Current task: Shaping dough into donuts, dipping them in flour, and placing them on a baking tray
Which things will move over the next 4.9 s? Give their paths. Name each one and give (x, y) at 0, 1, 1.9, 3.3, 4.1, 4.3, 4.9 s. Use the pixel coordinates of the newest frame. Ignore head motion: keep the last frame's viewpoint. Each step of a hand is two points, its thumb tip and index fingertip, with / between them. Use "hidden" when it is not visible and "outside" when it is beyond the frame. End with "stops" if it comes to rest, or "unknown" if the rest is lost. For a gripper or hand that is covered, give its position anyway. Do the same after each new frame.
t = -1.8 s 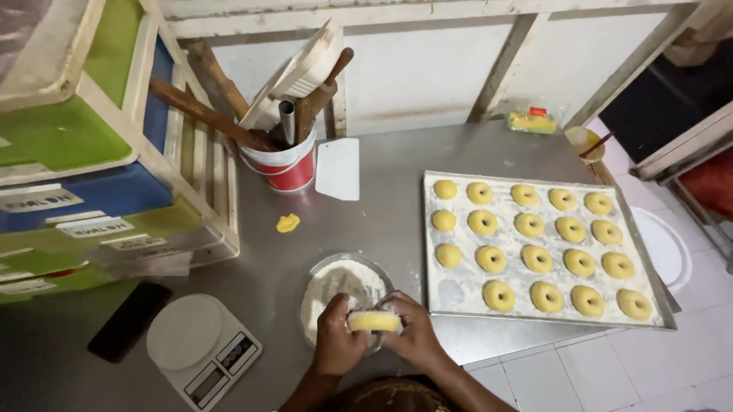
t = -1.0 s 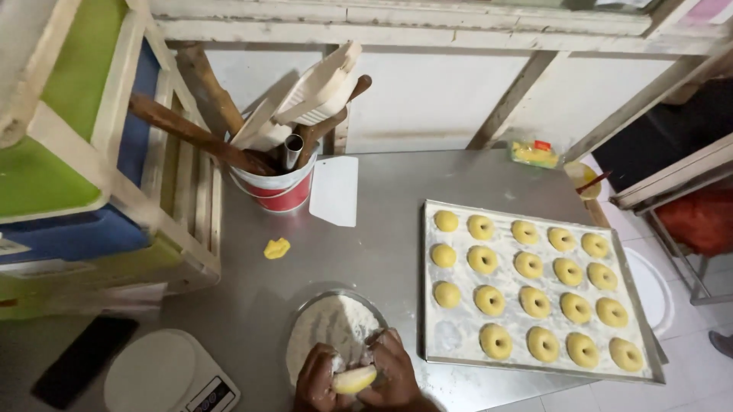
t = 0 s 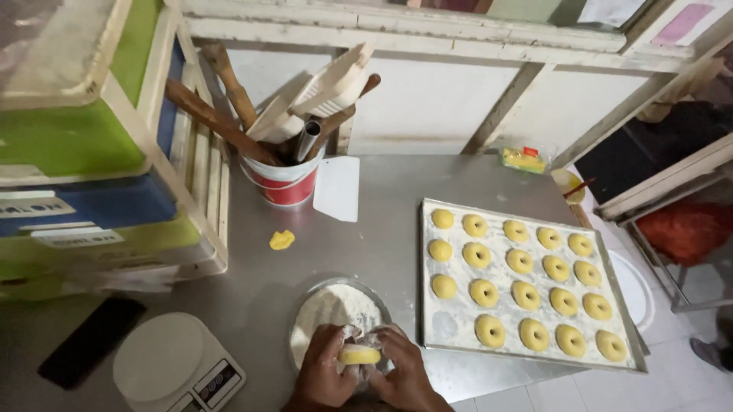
yellow dough donut: (360, 356) (355, 352) (339, 351) (338, 350) (434, 338) (455, 331) (449, 322)
left hand: (346, 360)/(354, 333) (345, 354)/(343, 346) (326, 364)/(327, 336) (326, 339)/(315, 322) (435, 344)/(425, 317) (461, 332)/(444, 312) (453, 310)/(437, 295)
right hand: (361, 361)/(364, 349) (367, 361)/(366, 352) (363, 370)/(358, 348) (344, 355)/(343, 335) (437, 346)/(439, 334) (466, 338)/(461, 329) (467, 330)/(461, 308)

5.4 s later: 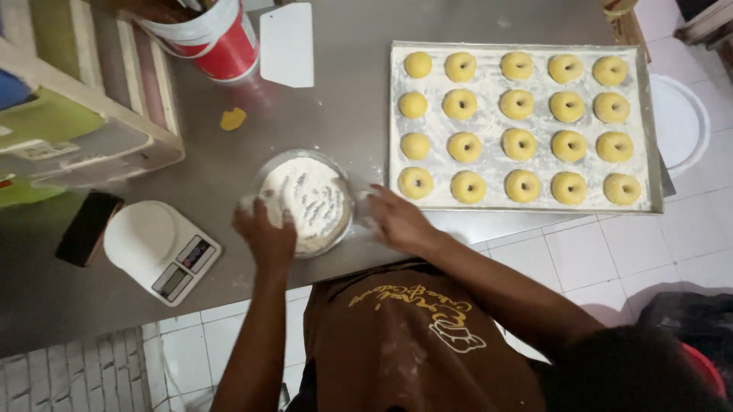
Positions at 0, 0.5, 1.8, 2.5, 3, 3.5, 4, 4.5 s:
yellow dough donut: (415, 145) (415, 145) (415, 145) (415, 145) (415, 153) (414, 151) (418, 140) (308, 192)
left hand: (288, 210)/(267, 196) (266, 221)/(256, 205) (276, 208)/(242, 193) (342, 209)/(317, 192) (345, 209)/(317, 194) (339, 205)/(311, 187) (307, 237)/(287, 213) (273, 225)/(251, 213)
right hand: (370, 227)/(363, 200) (283, 214)/(283, 191) (409, 189)/(425, 156) (439, 172)/(430, 146) (424, 175)/(418, 158) (421, 172)/(418, 154) (425, 136)/(424, 138) (314, 207)/(318, 184)

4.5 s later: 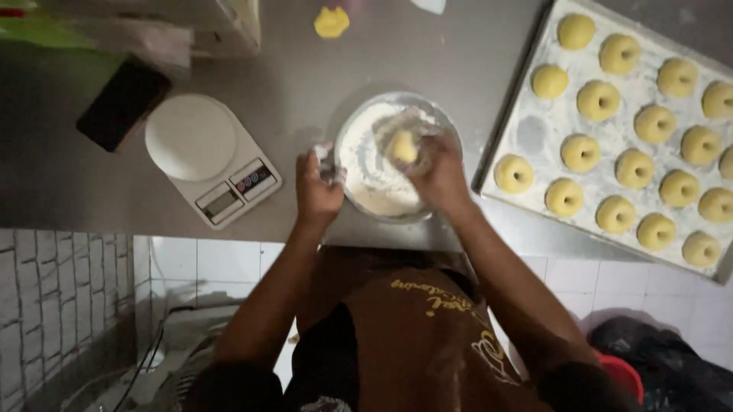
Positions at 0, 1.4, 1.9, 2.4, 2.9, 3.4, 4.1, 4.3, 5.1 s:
yellow dough donut: (402, 147) hidden hidden (411, 160) (429, 163) (398, 182) (410, 171) (403, 184) (404, 184)

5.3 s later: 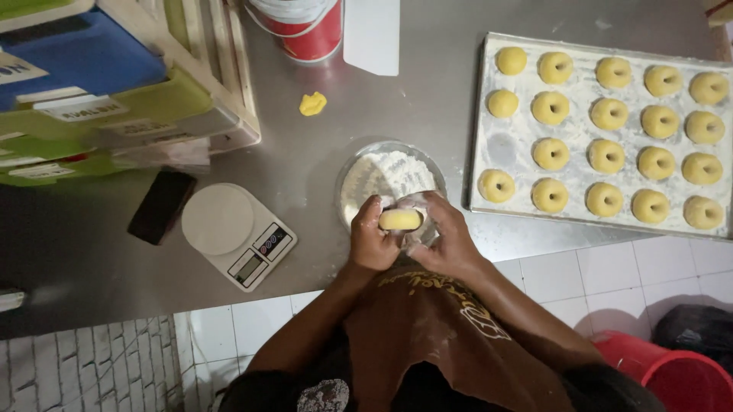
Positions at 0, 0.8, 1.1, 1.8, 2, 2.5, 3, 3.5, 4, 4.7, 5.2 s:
yellow dough donut: (400, 220) (402, 211) (400, 211) (418, 213) (426, 216) (414, 213) (452, 223) (514, 151) (509, 138) (497, 142) (497, 142)
left hand: (396, 222)/(392, 212) (390, 219)/(393, 194) (390, 214)/(381, 193) (408, 214)/(410, 197) (409, 216)/(420, 199) (397, 215)/(406, 195) (441, 222)/(439, 192) (507, 158)/(491, 140) (510, 141)/(493, 130) (387, 174)/(364, 157) (357, 238)/(340, 216)
right hand: (401, 241)/(404, 210) (409, 217)/(404, 201) (418, 214)/(411, 201) (420, 228)/(430, 204) (423, 225)/(437, 199) (415, 221)/(424, 203) (463, 216)/(458, 209) (537, 140)/(518, 137) (528, 124)/(511, 120) (452, 197)/(450, 179) (395, 245)/(390, 212)

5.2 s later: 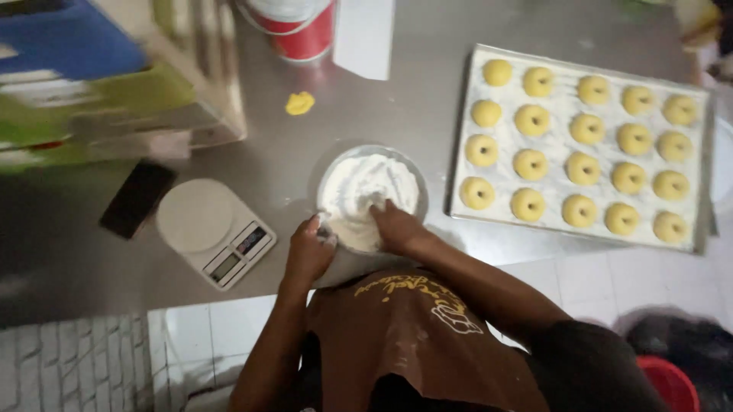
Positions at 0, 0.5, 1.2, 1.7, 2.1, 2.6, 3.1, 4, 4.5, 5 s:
yellow dough donut: (486, 112) (486, 112) (486, 112) (480, 120) (477, 118) (498, 91) (396, 185) (395, 202) (382, 214) (366, 219)
left hand: (340, 238)/(323, 215) (331, 209)/(319, 190) (358, 212)/(352, 196) (360, 215)/(358, 199) (373, 218)/(370, 198) (366, 202)/(364, 182) (399, 199)/(382, 171) (377, 217)/(375, 180) (324, 207)/(316, 200) (339, 226)/(334, 220)
right hand: (377, 246)/(373, 213) (470, 162)/(488, 128) (493, 141)/(496, 118) (478, 141)/(482, 126) (468, 137)/(475, 123) (532, 104)/(514, 102) (406, 210)/(411, 180) (411, 220)/(394, 194) (389, 230)/(391, 198) (381, 237)/(368, 221)

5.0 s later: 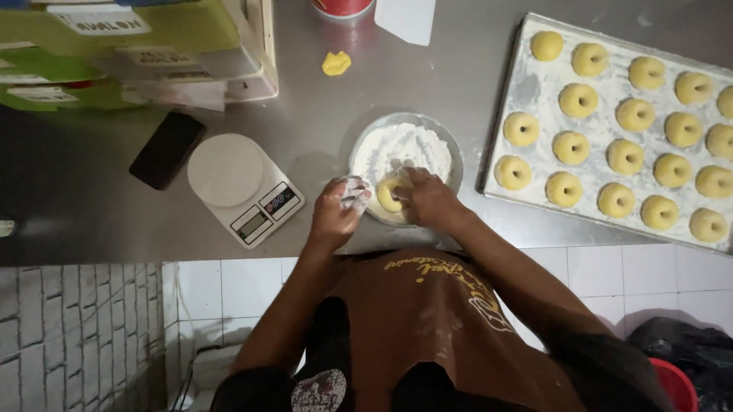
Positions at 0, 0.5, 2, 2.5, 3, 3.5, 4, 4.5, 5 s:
yellow dough donut: (393, 192) (422, 164) (457, 184) (438, 182) (429, 180) (428, 175) (430, 179) (426, 184) (432, 179)
left hand: (369, 195)/(364, 188) (414, 197)/(397, 162) (432, 188)/(445, 170) (419, 185)/(427, 173) (416, 182)/(421, 166) (411, 184)/(409, 163) (414, 185)/(416, 166) (411, 188)/(416, 172) (418, 184)/(422, 169)
right hand: (406, 212)/(395, 194) (431, 185)/(415, 158) (446, 192)/(461, 170) (435, 191)/(448, 172) (427, 199)/(443, 165) (431, 191)/(451, 164) (432, 196)/(446, 173) (426, 197)/(437, 177) (436, 190)/(442, 171)

